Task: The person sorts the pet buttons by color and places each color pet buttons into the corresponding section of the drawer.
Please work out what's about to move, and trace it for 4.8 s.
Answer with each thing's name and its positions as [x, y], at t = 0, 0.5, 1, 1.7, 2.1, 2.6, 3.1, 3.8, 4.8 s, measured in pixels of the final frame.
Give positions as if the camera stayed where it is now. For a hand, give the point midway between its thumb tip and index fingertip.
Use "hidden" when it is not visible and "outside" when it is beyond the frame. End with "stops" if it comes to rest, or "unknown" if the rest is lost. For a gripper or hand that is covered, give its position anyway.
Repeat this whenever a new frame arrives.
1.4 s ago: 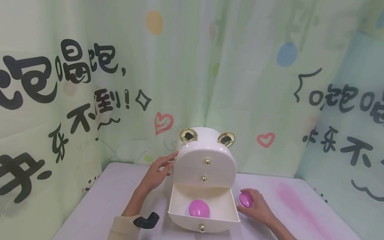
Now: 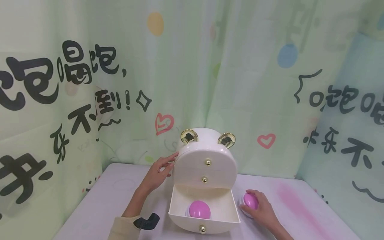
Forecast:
pink pet button: [250, 202] [251, 202] [252, 200] [251, 197] [248, 196] [239, 199] [230, 204] [221, 209] [201, 193]
right hand: [247, 196] [249, 196] [249, 194] [248, 191] [245, 189] [236, 193] [226, 198] [219, 202] [219, 210]

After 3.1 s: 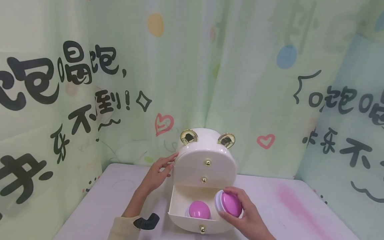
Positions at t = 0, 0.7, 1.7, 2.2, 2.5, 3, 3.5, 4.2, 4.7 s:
pink pet button: [229, 204] [221, 209] [200, 193] [200, 193] [200, 193] [200, 193] [200, 193] hidden hidden
white drawer with gold knob: [203, 213] [203, 213] [203, 213] [203, 213] [203, 213] [203, 213] [202, 207] [203, 200] [202, 195]
right hand: [226, 198] [219, 202] [218, 210] unknown

